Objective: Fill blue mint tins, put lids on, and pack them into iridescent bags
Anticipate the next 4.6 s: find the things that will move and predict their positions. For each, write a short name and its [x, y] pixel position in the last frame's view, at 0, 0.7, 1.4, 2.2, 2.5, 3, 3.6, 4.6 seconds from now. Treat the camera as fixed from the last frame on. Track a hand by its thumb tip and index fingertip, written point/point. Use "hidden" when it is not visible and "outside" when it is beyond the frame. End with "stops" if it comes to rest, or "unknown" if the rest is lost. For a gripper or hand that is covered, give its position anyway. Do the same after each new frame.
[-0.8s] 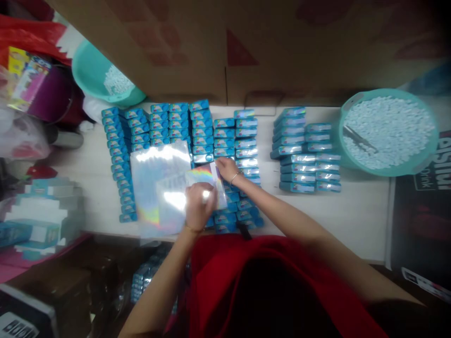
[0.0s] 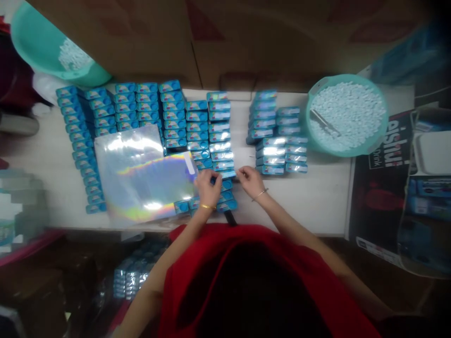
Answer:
holographic sticker strip: hidden hidden hidden [184, 169] [193, 187] [226, 189] [227, 185] [225, 181]
left hand: [220, 176]/[219, 179] [220, 176]/[219, 169] [178, 158]/[179, 150] [184, 177]/[185, 177] [183, 189]/[177, 192] [218, 192]/[218, 195] [221, 189]/[220, 190] [175, 163]/[179, 159]
right hand: [237, 172]/[239, 178] [242, 177]/[240, 168] [192, 176]/[185, 164] [192, 176]/[189, 162] [208, 175]/[200, 177] [234, 187]/[237, 191] [235, 182]/[235, 185] [191, 175]/[179, 166]

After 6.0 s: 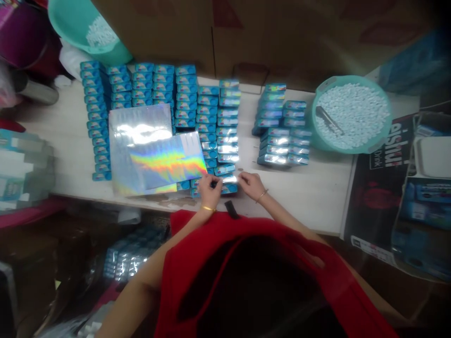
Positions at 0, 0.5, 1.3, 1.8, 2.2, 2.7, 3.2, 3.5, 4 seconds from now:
holographic sticker strip: hidden hidden hidden [179, 146] [182, 173] [231, 193] [232, 190] stops
left hand: [221, 181]/[220, 184] [221, 181]/[220, 182] [173, 141]/[175, 134] [178, 147]/[182, 145] [172, 174]/[167, 176] [222, 192]/[220, 194] [224, 191]/[223, 193] [223, 190]/[221, 190] [228, 199]/[231, 182]
right hand: [238, 178]/[240, 185] [236, 177]/[237, 182] [208, 162]/[200, 150] [198, 158]/[189, 151] [200, 154]/[192, 161] [241, 191]/[244, 197] [243, 188]/[243, 192] [242, 188]/[241, 187] [243, 182]/[241, 170]

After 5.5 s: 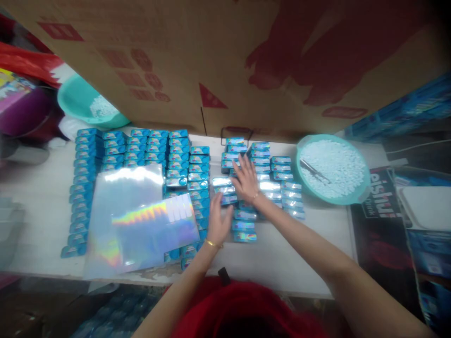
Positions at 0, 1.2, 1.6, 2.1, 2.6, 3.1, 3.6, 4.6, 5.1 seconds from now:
holographic sticker sheet: [156, 232] [161, 229] [154, 223] [150, 220] [145, 219] [145, 219] [145, 219] [152, 216] [159, 212]
row of blue mint tins: [236, 191] [248, 188] stops
holographic sticker strip: hidden hidden hidden [156, 201] [161, 188] [203, 148] [204, 151] stops
holographic sticker strip: hidden hidden hidden hidden hidden hidden hidden [156, 195] [152, 203]
left hand: [233, 209]/[225, 192] [154, 210]/[150, 199] [147, 202]/[154, 198] [148, 211]/[155, 210] [150, 186]/[148, 190] [196, 147]/[195, 150] [196, 151]/[195, 150] [150, 191]/[156, 191] [143, 207]/[144, 207]
right hand: [231, 180]/[233, 162] [185, 223]/[183, 205] [164, 197]/[166, 199] [169, 189]/[171, 192] [166, 188]/[170, 195] [212, 147]/[213, 152] [211, 152]/[214, 152] [168, 192]/[165, 195] [170, 185]/[169, 186]

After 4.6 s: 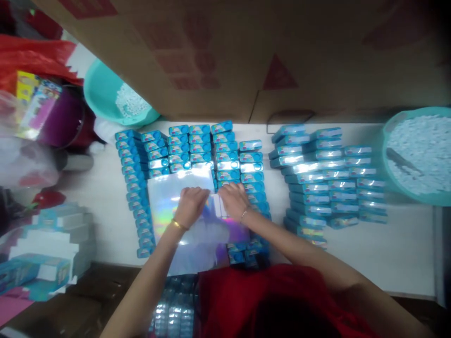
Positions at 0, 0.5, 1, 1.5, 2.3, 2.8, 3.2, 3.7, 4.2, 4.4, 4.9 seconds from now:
holographic sticker sheet: [211, 221] [215, 215] [214, 217] [214, 217] [214, 217] [212, 217] [213, 211] [214, 216] stops
holographic sticker strip: [211, 199] [217, 213] [237, 180] [255, 155] [253, 156] stops
holographic sticker strip: hidden hidden hidden hidden hidden [211, 199] [212, 214] [233, 186] [257, 164] stops
left hand: [207, 197]/[211, 195] [211, 219]/[211, 219] [227, 179]/[223, 182] [248, 154]/[247, 156] [240, 163]/[247, 157] [207, 198]/[211, 194] [209, 222]/[212, 219] [225, 184]/[221, 186] [250, 166]/[250, 168] [250, 166]/[249, 166] [245, 174]/[252, 168]
right hand: [223, 195]/[220, 199] [223, 187]/[220, 187] [248, 177]/[249, 186] [267, 155]/[267, 158] [265, 164]/[260, 160] [219, 193]/[218, 196] [216, 188]/[216, 188] [244, 186]/[245, 192] [269, 163]/[267, 166] [266, 164]/[264, 166] [267, 173]/[262, 167]

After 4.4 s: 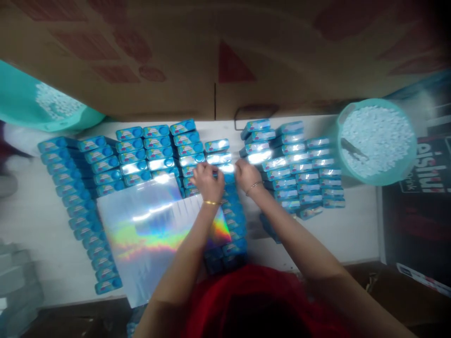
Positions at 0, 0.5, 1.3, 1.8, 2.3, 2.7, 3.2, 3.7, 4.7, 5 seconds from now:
holographic sticker sheet: [190, 228] [190, 228] [187, 226] [185, 228] [184, 227] [184, 227] [184, 227] [176, 232] [181, 232] [181, 232]
holographic sticker strip: hidden hidden [169, 214] [161, 245] [216, 197] [229, 179] [227, 179] [224, 181] stops
holographic sticker strip: hidden hidden hidden hidden hidden hidden hidden hidden [173, 240] [209, 219]
left hand: [219, 170]/[218, 171] [214, 180]/[221, 172] [167, 217]/[172, 206] [156, 249]/[151, 250] [204, 199]/[201, 202] [220, 182]/[220, 183] [215, 187]/[220, 179] [159, 213]/[162, 202] [159, 247]/[152, 249] [200, 223]/[193, 226]
right hand: [236, 166]/[234, 167] [237, 175]/[233, 168] [181, 220]/[177, 212] [181, 220]/[176, 216] [228, 198]/[230, 205] [240, 177]/[241, 183] [242, 183]/[236, 171] [200, 214]/[190, 202] [186, 234]/[184, 229] [218, 216]/[219, 217]

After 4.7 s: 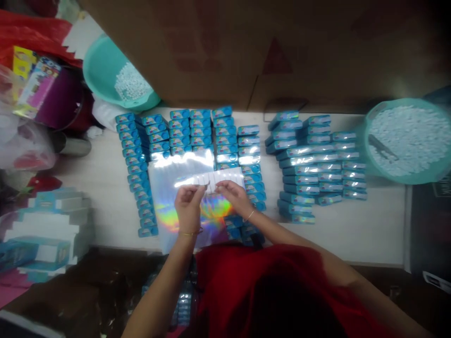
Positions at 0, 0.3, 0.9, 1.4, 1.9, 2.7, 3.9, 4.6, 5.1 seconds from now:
holographic sticker sheet: [209, 195] [209, 195] [209, 195] [209, 195] [205, 199] [207, 199] [207, 195] [197, 193] [204, 198]
holographic sticker strip: [211, 190] [240, 180] [255, 167] [252, 167] stops
holographic sticker strip: hidden hidden hidden hidden hidden [184, 203] [255, 176] [252, 179] [252, 179]
left hand: [204, 188]/[197, 191] [234, 179]/[227, 182] [248, 168]/[248, 170] [248, 178]/[253, 170] [184, 183]/[185, 177] [180, 206]/[177, 207] [250, 177]/[248, 177] [177, 178]/[181, 168] [164, 197]/[164, 194]
right hand: [222, 186]/[218, 186] [248, 177]/[247, 182] [265, 164]/[265, 170] [266, 174]/[257, 167] [203, 195]/[195, 184] [199, 196]/[193, 185] [264, 174]/[263, 176] [222, 192]/[210, 180] [184, 197]/[172, 191]

